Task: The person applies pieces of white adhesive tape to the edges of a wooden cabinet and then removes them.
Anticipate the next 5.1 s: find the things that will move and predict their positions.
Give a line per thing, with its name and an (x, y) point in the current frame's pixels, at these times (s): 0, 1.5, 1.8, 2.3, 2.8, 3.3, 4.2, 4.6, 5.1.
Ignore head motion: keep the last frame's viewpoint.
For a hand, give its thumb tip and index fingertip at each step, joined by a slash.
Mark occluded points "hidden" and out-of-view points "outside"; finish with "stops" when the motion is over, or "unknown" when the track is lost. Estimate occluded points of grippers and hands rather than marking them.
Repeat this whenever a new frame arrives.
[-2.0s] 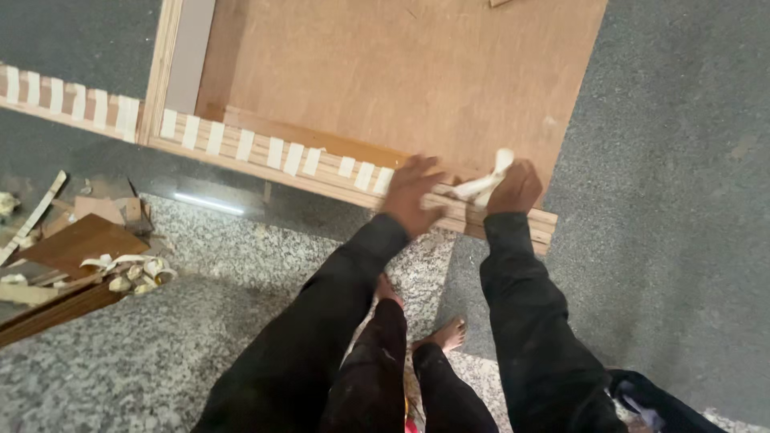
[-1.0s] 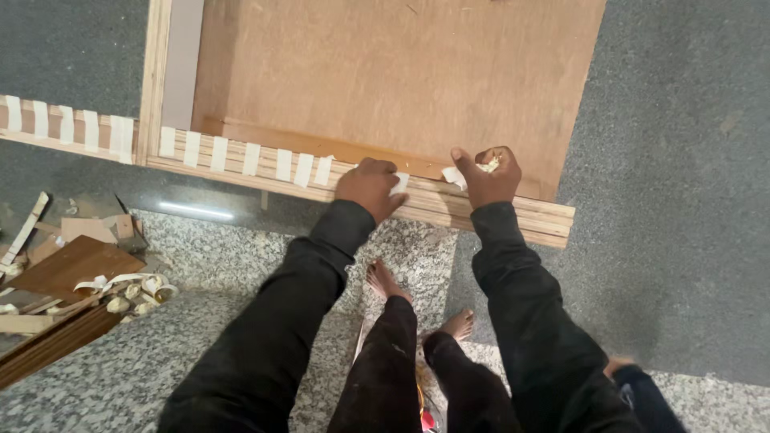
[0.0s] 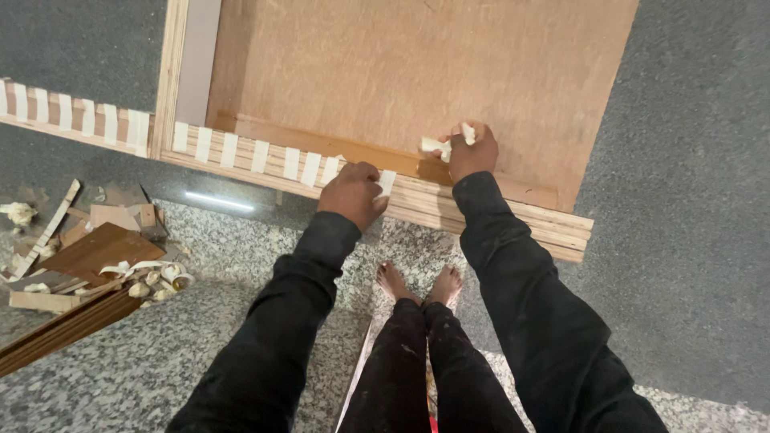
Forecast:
crumpled wad of white tape: (452, 142) (425, 136) (423, 136) (380, 165) (404, 132) (394, 156) (374, 173) (393, 166) (385, 162)
left hand: (384, 201)/(376, 197) (367, 183)/(358, 180) (367, 184)/(361, 183) (343, 160)/(339, 153) (337, 157)/(335, 154) (327, 191)/(327, 182) (331, 208)/(323, 183) (320, 194)/(323, 184) (314, 195)/(320, 183)
right hand: (454, 119)/(455, 118) (392, 117)/(414, 112) (390, 120)/(408, 117) (368, 169)/(368, 158) (389, 123)/(390, 125) (363, 159)/(372, 160) (374, 174)/(370, 173) (379, 178)/(374, 176) (377, 174)/(359, 164)

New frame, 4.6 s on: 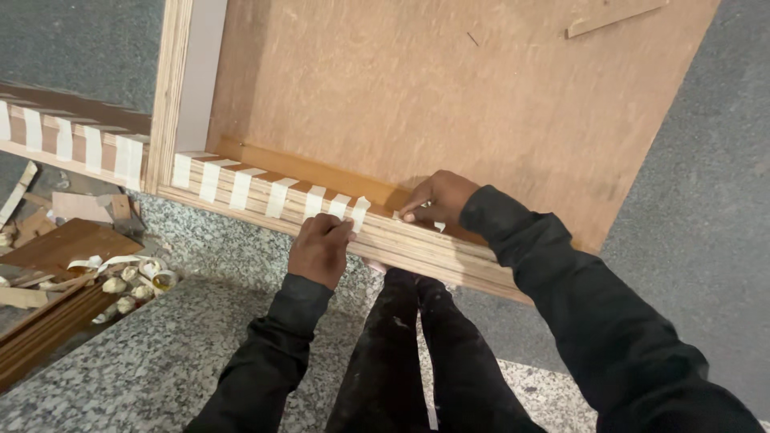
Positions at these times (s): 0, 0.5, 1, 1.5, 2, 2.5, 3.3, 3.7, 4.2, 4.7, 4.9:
crumpled wad of white tape: (426, 206) (418, 202) (417, 157) (400, 155) (403, 183) (391, 173) (394, 162) (357, 199) (378, 183) (371, 191) (371, 189)
left hand: (349, 235)/(352, 224) (341, 234)/(348, 222) (349, 215)/(353, 203) (317, 192)/(313, 182) (341, 227)/(334, 203) (342, 223)/(336, 205) (346, 225)/(345, 222) (334, 207)/(329, 193) (345, 225)/(345, 218) (339, 220)/(340, 220) (344, 229)/(342, 227)
right hand: (411, 219)/(404, 213) (409, 214)/(390, 201) (407, 144)/(401, 148) (406, 134)/(407, 137) (405, 133)/(400, 147) (397, 144)/(394, 136) (387, 157)/(387, 144) (349, 220)/(339, 181) (357, 181)/(359, 171) (362, 200)/(348, 174) (366, 195)/(351, 170)

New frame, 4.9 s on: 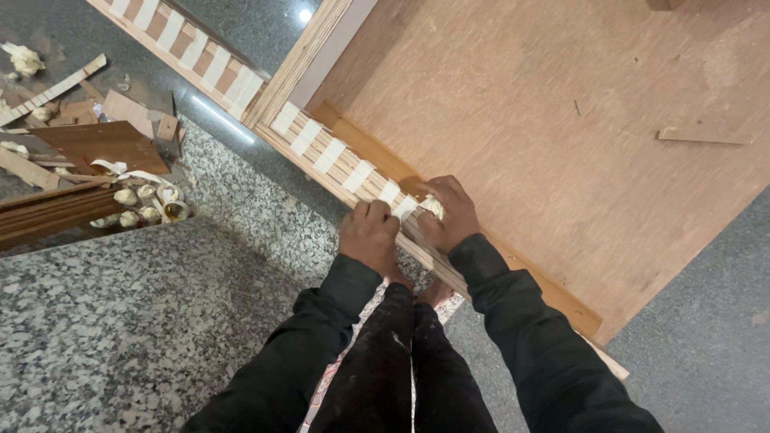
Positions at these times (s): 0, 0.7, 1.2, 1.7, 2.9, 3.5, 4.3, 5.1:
crumpled wad of white tape: (432, 207) (459, 186) (463, 187) (455, 187) (451, 175) (393, 159) (401, 211) (408, 201)
left hand: (392, 233)/(391, 231) (353, 192)/(341, 184) (365, 191)/(358, 190) (367, 193)/(363, 191) (354, 190)/(348, 186) (331, 176)/(325, 170) (327, 164)/(325, 163) (328, 158)/(322, 155)
right hand: (425, 211)/(421, 184) (462, 177)/(459, 181) (469, 180)/(474, 166) (458, 180)/(460, 193) (430, 160)/(438, 154) (402, 156)/(402, 152) (396, 216)/(397, 206) (409, 206)/(393, 204)

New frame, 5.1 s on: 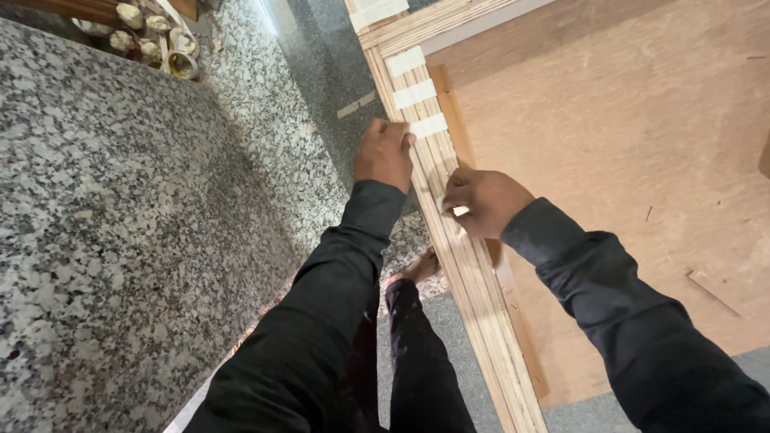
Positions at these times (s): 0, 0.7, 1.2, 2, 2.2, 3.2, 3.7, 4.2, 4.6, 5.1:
crumpled wad of white tape: (461, 212) (511, 233) (497, 217) (447, 213) (432, 234) (455, 147) (425, 87) (430, 80) (341, 87) (422, 98)
white tape strip: (415, 94) (415, 94) (415, 94) (415, 94) (415, 94) (415, 94) (415, 94) (415, 94) (415, 94) (433, 95)
left hand: (415, 128)/(411, 121) (437, 212)/(440, 205) (439, 218)/(444, 213) (412, 130)/(408, 120) (407, 132)/(403, 132) (439, 130)/(430, 131) (429, 38)/(438, 46) (432, 112)/(442, 45) (378, 80)/(367, 87) (434, 107)/(434, 68)
right hand: (459, 217)/(444, 207) (492, 216)/(497, 209) (471, 212)/(481, 202) (449, 217)/(444, 204) (444, 226)/(447, 223) (446, 155)/(457, 128) (439, 75)/(452, 48) (441, 82)/(423, 87) (419, 114)/(424, 96) (424, 112)/(427, 99)

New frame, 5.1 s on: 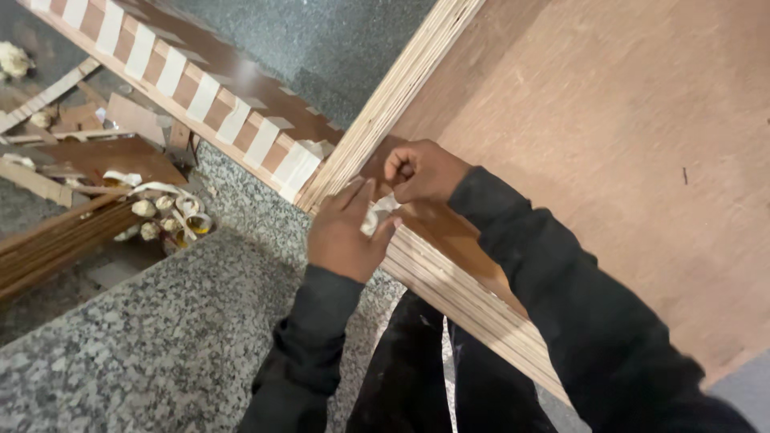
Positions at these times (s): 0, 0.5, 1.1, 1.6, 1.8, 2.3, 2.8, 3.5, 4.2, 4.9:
crumpled wad of white tape: (377, 216) (333, 305) (324, 220) (348, 206) (358, 281) (212, 143) hidden hidden hidden hidden
straggly bunch of white tape: hidden hidden hidden hidden hidden hidden hidden hidden (280, 299) (306, 211)
left hand: (392, 217)/(372, 184) (339, 287)/(342, 283) (346, 214)/(323, 193) (356, 204)/(357, 184) (373, 282)/(373, 285) (235, 127)/(236, 125) (311, 167)/(300, 144) (345, 184)/(359, 185) (353, 184)/(357, 173) (349, 186)/(356, 184)
right hand: (392, 197)/(389, 182) (379, 181)/(380, 177) (378, 184)/(372, 178) (386, 154)/(383, 150) (339, 102)/(329, 90) (357, 156)/(346, 159) (338, 157)/(351, 149) (401, 219)/(353, 225) (280, 310)/(300, 303) (341, 227)/(345, 223)

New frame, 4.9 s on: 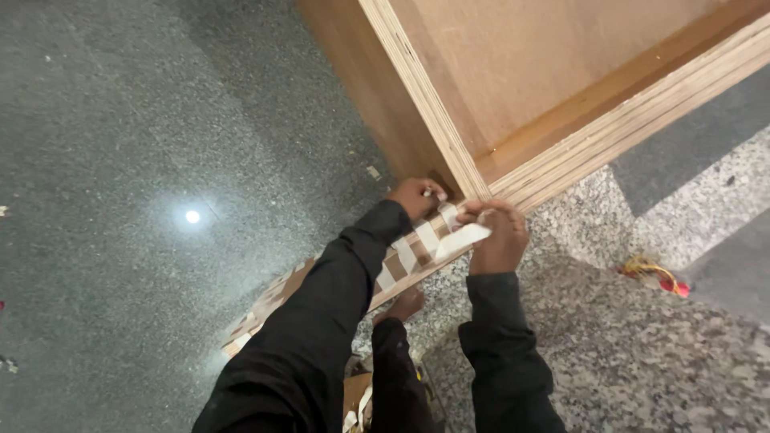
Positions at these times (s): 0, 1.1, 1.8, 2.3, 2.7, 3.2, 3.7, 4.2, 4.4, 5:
straggly bunch of white tape: (467, 237) (459, 341) (439, 268) (451, 345) (418, 334) (411, 283) (440, 353) (387, 284) (386, 296) (411, 367)
left hand: (453, 198)/(450, 195) (427, 213)/(425, 211) (419, 238)/(421, 236) (410, 226)/(408, 224) (411, 226)/(411, 226) (399, 249)/(401, 249) (386, 240)/(387, 237) (380, 248)/(380, 248) (364, 265)/(365, 260) (353, 240)/(351, 235)
right hand: (492, 212)/(491, 205) (464, 306)/(452, 299) (434, 240)/(430, 247) (459, 331)/(447, 305) (425, 305)/(419, 299) (427, 249)/(411, 255) (447, 335)/(438, 311) (393, 253)/(378, 279) (382, 274)/(376, 280) (407, 337)/(396, 327)

